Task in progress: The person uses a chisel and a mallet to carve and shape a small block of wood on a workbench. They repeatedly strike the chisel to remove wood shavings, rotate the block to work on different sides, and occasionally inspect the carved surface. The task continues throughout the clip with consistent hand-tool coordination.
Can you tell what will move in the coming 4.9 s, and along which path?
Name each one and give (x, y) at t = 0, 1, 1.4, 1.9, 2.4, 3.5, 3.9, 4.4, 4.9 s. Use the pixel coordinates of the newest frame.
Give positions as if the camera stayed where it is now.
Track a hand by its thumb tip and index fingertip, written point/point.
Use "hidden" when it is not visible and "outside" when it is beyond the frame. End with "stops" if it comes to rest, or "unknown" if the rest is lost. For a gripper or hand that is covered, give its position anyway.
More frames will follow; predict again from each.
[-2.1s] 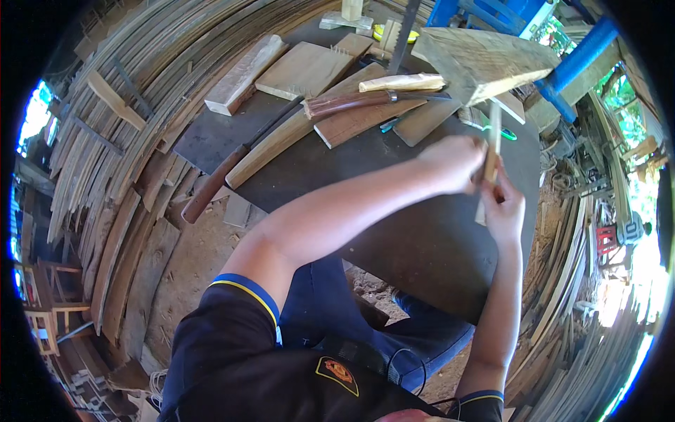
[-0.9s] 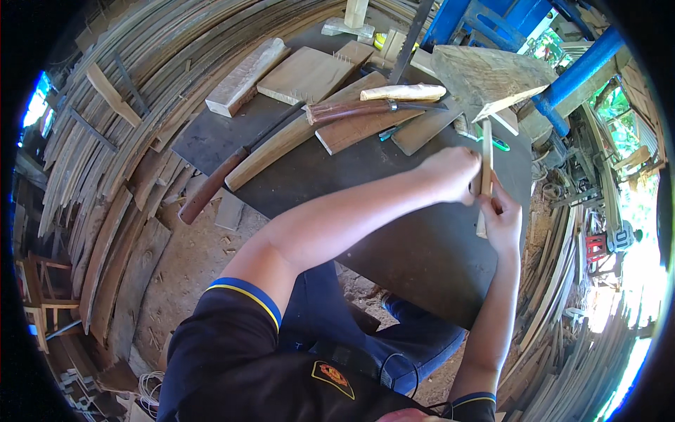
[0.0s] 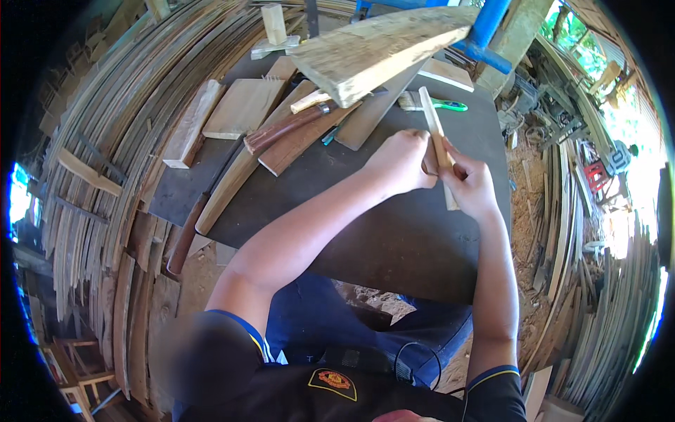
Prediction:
narrow pale wooden workpiece: (440, 146) (421, 148) (422, 147) (429, 141) (443, 134) (403, 139) (441, 132) (456, 131) (469, 136)
grey-faced sanding block: (430, 160) (398, 131) (401, 134) (414, 146) (425, 165) (375, 93) (424, 154) (435, 179) (445, 188)
left hand: (430, 177)/(424, 146) (408, 155)/(403, 124) (406, 156)/(404, 119) (416, 170)/(416, 135) (424, 187)/(430, 146) (378, 114)/(359, 76) (421, 173)/(426, 130) (431, 198)/(444, 158) (433, 206)/(447, 166)
right hand: (442, 172)/(444, 141) (426, 178)/(424, 142) (424, 174)/(425, 141) (430, 170)/(431, 142) (437, 161)/(445, 136) (409, 185)/(414, 140) (438, 162)/(449, 127) (446, 152)/(463, 123) (465, 142)/(478, 124)

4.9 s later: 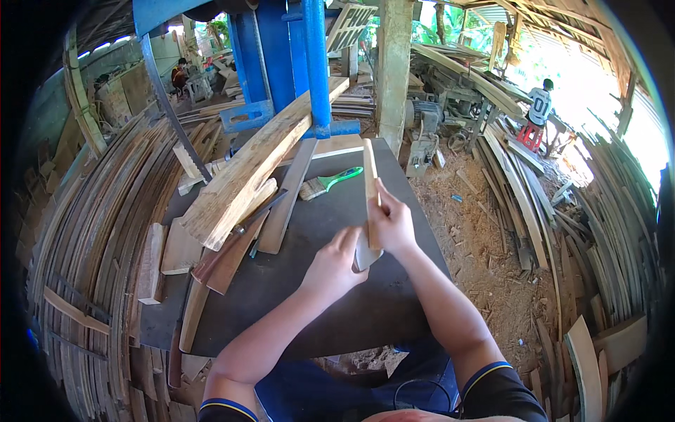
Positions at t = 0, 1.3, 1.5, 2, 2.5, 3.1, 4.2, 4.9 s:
narrow pale wooden workpiece: (372, 194) (384, 190) (376, 192) (351, 195) (386, 188) (361, 197) (357, 205) (353, 203)
grey-faced sanding block: (366, 250) (351, 225) (368, 246) (354, 228) (375, 244) (353, 227) (348, 228) (347, 229)
left hand: (363, 269)/(359, 231) (352, 250)/(336, 211) (370, 266)/(362, 232) (359, 245)/(344, 209) (377, 265)/(369, 225) (361, 247)/(347, 209) (359, 247)/(340, 208) (356, 245)/(342, 208)
right hand: (370, 201)/(377, 179) (376, 203)/(377, 192) (374, 204)/(383, 180) (359, 215)/(356, 192) (385, 194)/(396, 172) (365, 211)/(363, 183) (361, 217)/(355, 193) (357, 217)/(353, 192)

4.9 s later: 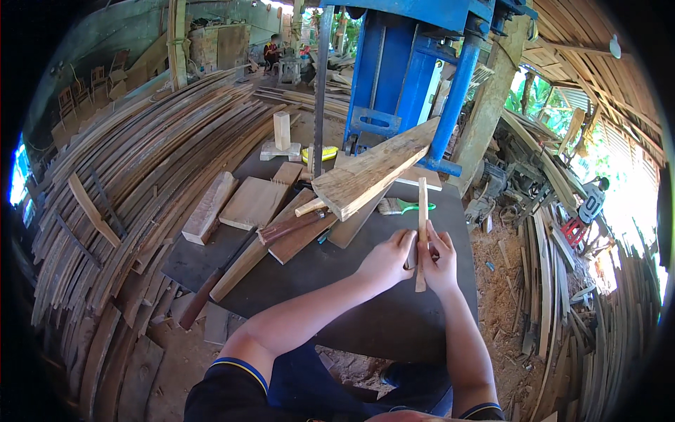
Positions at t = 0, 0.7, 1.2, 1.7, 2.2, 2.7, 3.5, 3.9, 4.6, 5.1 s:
narrow pale wooden workpiece: (422, 232) (426, 241) (409, 247) (397, 246) (414, 241) (439, 238) (440, 233) (444, 226) (451, 229) (452, 232)
grey-faced sanding block: (410, 251) (410, 249) (400, 239) (386, 240) (395, 251) (413, 268) (419, 276) (408, 250) (391, 238) (395, 245)
left hand: (411, 268)/(414, 232) (409, 267)/(414, 231) (401, 261)/(401, 221) (386, 258)/(395, 223) (390, 268)/(405, 235) (397, 282)/(417, 248) (405, 288)/(421, 252) (394, 265)/(403, 229) (382, 252)/(383, 222) (387, 259)/(386, 229)
right hand: (420, 245)/(426, 223) (426, 243)/(437, 220) (409, 250)/(418, 225) (397, 248)/(412, 219) (416, 237)/(434, 218) (446, 231)/(457, 226) (439, 226)/(439, 216) (446, 223)/(438, 217) (456, 221)/(437, 241) (436, 229)/(429, 237)

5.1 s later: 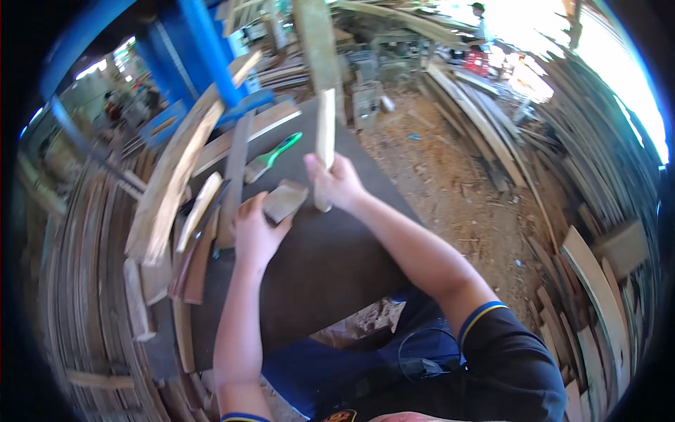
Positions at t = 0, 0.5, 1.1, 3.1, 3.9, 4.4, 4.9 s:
narrow pale wooden workpiece: (325, 148) (299, 143) (291, 140) (286, 156) (261, 187) (268, 189) (259, 171)
grey-faced sanding block: (284, 200) (282, 203) (284, 201) (284, 202) (285, 201) (273, 209) (273, 209)
left hand: (287, 218)/(265, 194) (286, 217)/(260, 195) (288, 213)/(265, 194) (279, 192)/(277, 216) (287, 198)/(273, 191) (265, 205)/(246, 197) (240, 210)/(219, 207)
right hand: (305, 158)/(308, 169) (299, 185)/(302, 170) (298, 188)/(305, 170) (302, 187)/(301, 168) (302, 196)/(296, 180) (301, 197)/(297, 183) (297, 191)/(291, 174)

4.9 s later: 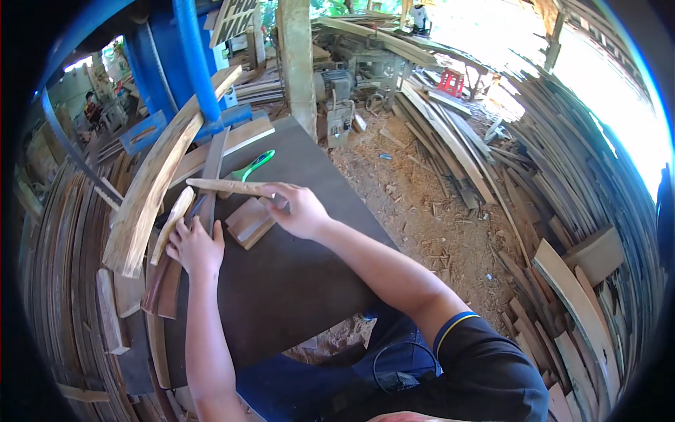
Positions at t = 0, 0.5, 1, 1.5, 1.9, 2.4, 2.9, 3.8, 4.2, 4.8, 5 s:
narrow pale wooden workpiece: (234, 187) (231, 188) (231, 188) (230, 187) (231, 188) (229, 188) (235, 186) (205, 198) (223, 186) (228, 187) (230, 186)
long chisel with reddish wooden handle: (172, 251) (172, 251) (185, 237) (191, 235) (199, 230) (234, 240) (285, 244) (284, 224) (289, 229) (268, 236) (270, 233)
rough pale wooden stick: (172, 223) (172, 223) (172, 223) (170, 228) (179, 238) stops
left hand: (214, 225)/(193, 221) (205, 225)/(190, 231) (206, 225)/(195, 234) (199, 232)/(200, 228) (203, 231)/(205, 223) (245, 229)/(257, 222) (292, 255)/(306, 249) (122, 235)/(121, 235) (132, 237)/(126, 237) (125, 228)/(121, 228) (120, 230)/(117, 229)
right hand: (270, 208)/(265, 191) (267, 215)/(262, 206) (267, 216)/(262, 208) (266, 216)/(261, 207) (266, 217)/(261, 208) (263, 230)/(251, 217) (255, 239)/(233, 204) (265, 207)/(262, 201) (261, 218)/(263, 208) (246, 226)/(249, 216) (248, 225)/(252, 214)

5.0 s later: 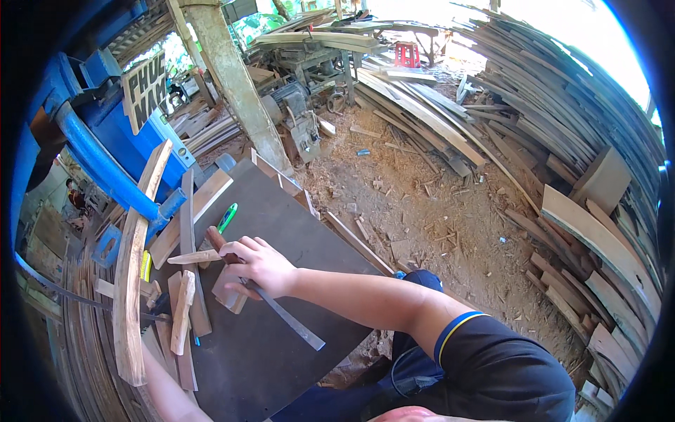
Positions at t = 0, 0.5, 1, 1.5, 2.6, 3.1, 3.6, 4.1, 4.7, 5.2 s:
narrow pale wooden workpiece: (206, 255) (211, 254) (208, 258) (208, 257) (197, 264) (197, 266) (193, 272) stops
long chisel with reddish wooden handle: (257, 287) (257, 287) (261, 273) (260, 268) (261, 273) (273, 263) (280, 255) (264, 259) (250, 254) (262, 263)
small brown wooden block: hidden (156, 347) (267, 312) (268, 298) (264, 294) (268, 296) (229, 267) (232, 272) (232, 264) (231, 263)
left hand: (133, 314)/(130, 314) (144, 358)/(140, 356) (251, 314)/(246, 312) (255, 295)/(250, 294) (264, 291)/(258, 283) (283, 310)/(250, 286) (244, 286)/(213, 273) (245, 274)/(206, 271) (246, 278)/(215, 275) (245, 276)/(215, 273)
right hand: (232, 289)/(232, 278) (230, 286)/(231, 276) (234, 267)/(236, 257) (235, 259)/(237, 251) (238, 269)/(238, 264) (245, 259)/(247, 254) (252, 246)/(262, 248) (262, 265)/(265, 253) (251, 265)/(232, 242) (251, 263)/(229, 245)

